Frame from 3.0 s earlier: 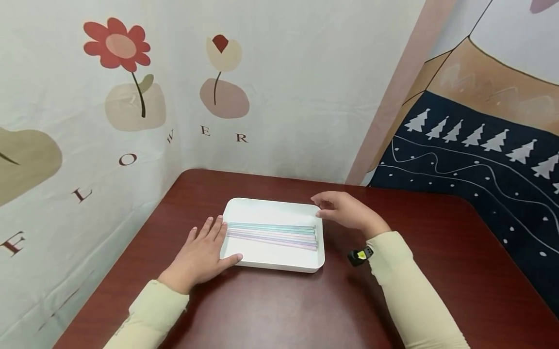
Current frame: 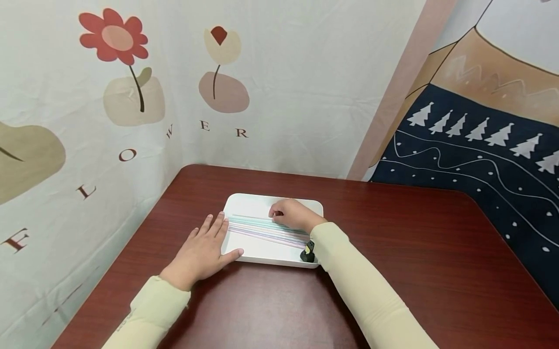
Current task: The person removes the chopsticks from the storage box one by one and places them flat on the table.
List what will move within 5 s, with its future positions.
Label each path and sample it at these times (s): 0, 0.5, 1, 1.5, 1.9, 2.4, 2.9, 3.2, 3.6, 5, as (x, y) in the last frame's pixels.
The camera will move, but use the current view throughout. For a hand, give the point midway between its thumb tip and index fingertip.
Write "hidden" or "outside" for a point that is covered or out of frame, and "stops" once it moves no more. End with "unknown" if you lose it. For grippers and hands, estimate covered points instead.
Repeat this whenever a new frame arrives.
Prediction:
cream chopstick: (274, 218) (275, 213) (280, 206) (299, 198) (334, 199) (369, 208) (372, 212) stops
right hand: (264, 220) (263, 216) (268, 208) (289, 199) (327, 200) (361, 210) (364, 214) (363, 214) (356, 206) (273, 209)

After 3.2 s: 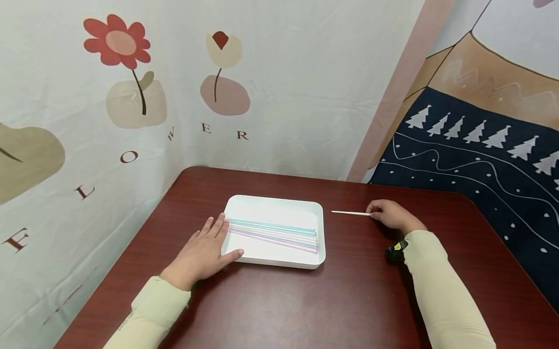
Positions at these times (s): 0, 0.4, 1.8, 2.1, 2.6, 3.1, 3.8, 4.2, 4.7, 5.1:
light blue chopstick: (272, 225) (272, 225) (272, 225) (272, 225) (272, 225) (272, 225) (273, 223) (273, 221) (273, 219) (277, 212)
right hand: (363, 215) (356, 207) (273, 211) (266, 216) (263, 218) (263, 223) (264, 223) (264, 224) (265, 221) (266, 213)

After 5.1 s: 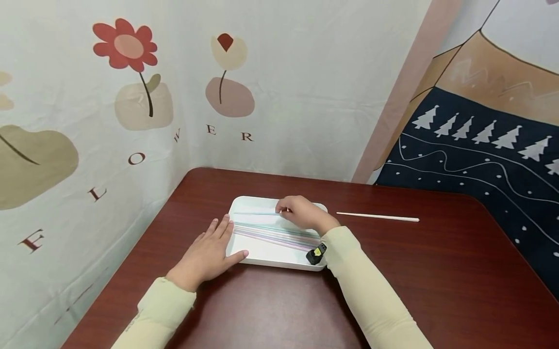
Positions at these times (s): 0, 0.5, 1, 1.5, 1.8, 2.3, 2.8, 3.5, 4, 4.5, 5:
light blue chopstick: (281, 213) (311, 202) (363, 213) (380, 222) stops
right hand: (270, 214) (303, 203) (354, 214) (374, 223) (373, 225) (372, 226) (357, 215) (291, 208) (272, 220) (270, 226) (270, 228)

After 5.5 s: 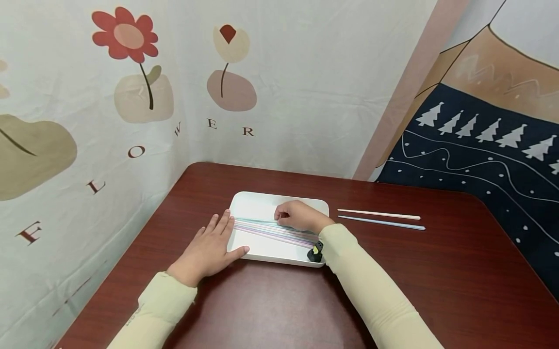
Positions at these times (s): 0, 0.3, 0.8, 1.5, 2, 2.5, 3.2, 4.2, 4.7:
light green chopstick: (278, 222) (277, 220) (279, 218) (282, 209) (293, 201) (333, 204) (379, 223) (382, 230) (383, 230)
right hand: (269, 223) (270, 223) (270, 221) (271, 211) (285, 203) (326, 206) (372, 224) (375, 231) (355, 221)

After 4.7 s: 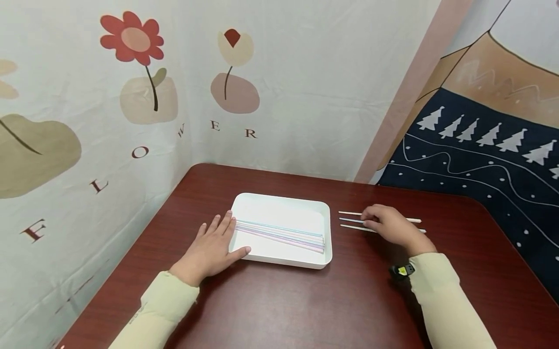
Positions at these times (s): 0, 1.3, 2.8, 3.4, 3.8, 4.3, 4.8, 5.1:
light blue chopstick: (279, 228) (279, 228) (278, 222) (285, 207) (308, 201) (357, 214) (382, 224) (389, 231)
right hand: (356, 223) (272, 218) (270, 224) (276, 208) (297, 203) (347, 216) (373, 226) (381, 233)

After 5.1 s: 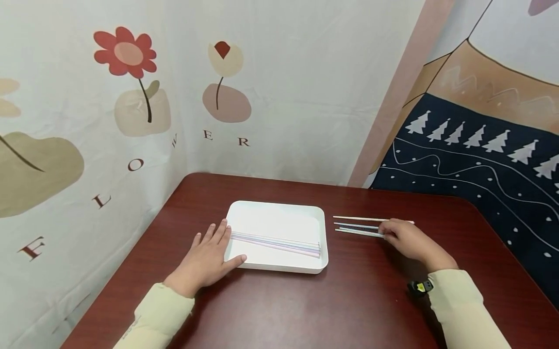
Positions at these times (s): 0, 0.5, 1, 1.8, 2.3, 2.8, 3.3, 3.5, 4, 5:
cream chopstick: (275, 238) (275, 238) (275, 238) (275, 238) (275, 238) (275, 238) (275, 238) (275, 236) (273, 232) (282, 216)
right hand: (375, 237) (374, 244) (374, 244) (321, 221) (280, 222) (267, 227) (266, 236) (267, 235) (266, 235) (274, 216)

